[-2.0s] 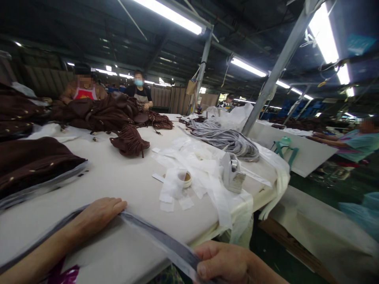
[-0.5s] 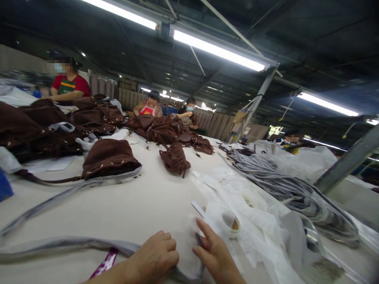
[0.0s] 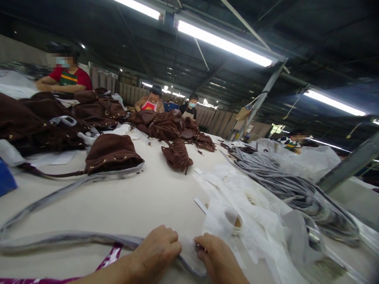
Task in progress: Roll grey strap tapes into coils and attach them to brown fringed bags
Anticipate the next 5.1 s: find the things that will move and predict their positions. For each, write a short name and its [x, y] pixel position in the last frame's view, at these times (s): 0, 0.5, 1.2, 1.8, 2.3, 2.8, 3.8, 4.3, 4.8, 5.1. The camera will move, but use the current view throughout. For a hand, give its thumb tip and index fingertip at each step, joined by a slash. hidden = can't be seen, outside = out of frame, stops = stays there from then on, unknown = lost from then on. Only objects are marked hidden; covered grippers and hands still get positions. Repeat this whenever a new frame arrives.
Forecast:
grey strap tape: [74, 237] [66, 242] [86, 234] [101, 230] [103, 232] [99, 239] [123, 241] [62, 210] [70, 206] [70, 207]
left hand: [173, 256]/[173, 260] [171, 245]/[169, 246] [188, 253]/[180, 244] [190, 255]/[191, 246] [191, 251]/[195, 251] [187, 245]/[187, 244] [178, 235]/[183, 234] [178, 237]/[181, 235] [176, 238]/[179, 237] [173, 237]/[177, 236]
right hand: [203, 255]/[194, 254] [186, 249]/[192, 260] [194, 258]/[195, 270] [201, 252]/[194, 243] [192, 238]/[179, 218] [195, 250]/[195, 210] [193, 241]/[182, 213] [192, 243]/[181, 212] [188, 239]/[178, 213] [191, 242]/[179, 219]

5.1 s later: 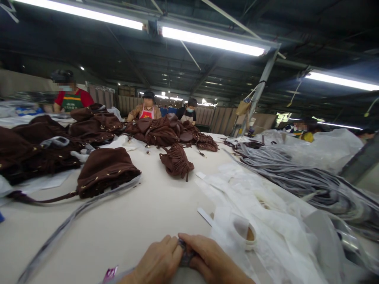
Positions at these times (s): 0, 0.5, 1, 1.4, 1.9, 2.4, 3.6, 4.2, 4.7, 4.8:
grey strap tape: [50, 241] [52, 244] [53, 253] [52, 256] [64, 252] [70, 251] [86, 257] [97, 253] [116, 252] [122, 243]
left hand: [175, 261]/[180, 259] [182, 262]/[182, 260] [184, 259]/[190, 256] [171, 264]/[191, 257] [183, 258]/[192, 242] [182, 262]/[190, 252] [175, 260]/[182, 257] [176, 259]/[183, 257] [179, 255]/[182, 257] [176, 257]/[177, 261]
right hand: [194, 268]/[179, 239] [197, 265]/[179, 231] [194, 259]/[180, 225] [195, 262]/[179, 244] [193, 258]/[182, 243] [193, 261]/[179, 226] [185, 259]/[173, 232] [186, 260]/[173, 228] [186, 260]/[174, 232] [187, 262]/[173, 238]

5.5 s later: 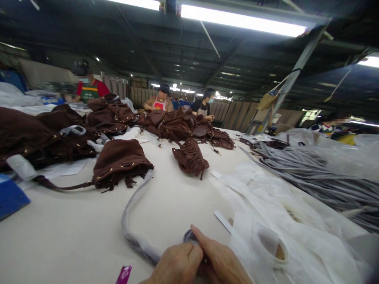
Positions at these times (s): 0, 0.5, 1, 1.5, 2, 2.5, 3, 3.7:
grey strap tape: [145, 249] [151, 251] [155, 247] [152, 247] [147, 252] [154, 253] [158, 255] [159, 248]
left hand: [192, 262]/[199, 258] [194, 265]/[199, 263] [193, 266]/[197, 261] [191, 267]/[204, 252] [192, 276]/[209, 259] [199, 264]/[210, 257] [196, 261]/[202, 254] [199, 261]/[204, 259]
right hand: [204, 264]/[190, 229] [205, 266]/[189, 234] [206, 267]/[189, 234] [209, 271]/[193, 229] [209, 275]/[192, 244] [210, 264]/[196, 227] [208, 265]/[191, 231] [208, 262]/[191, 232]

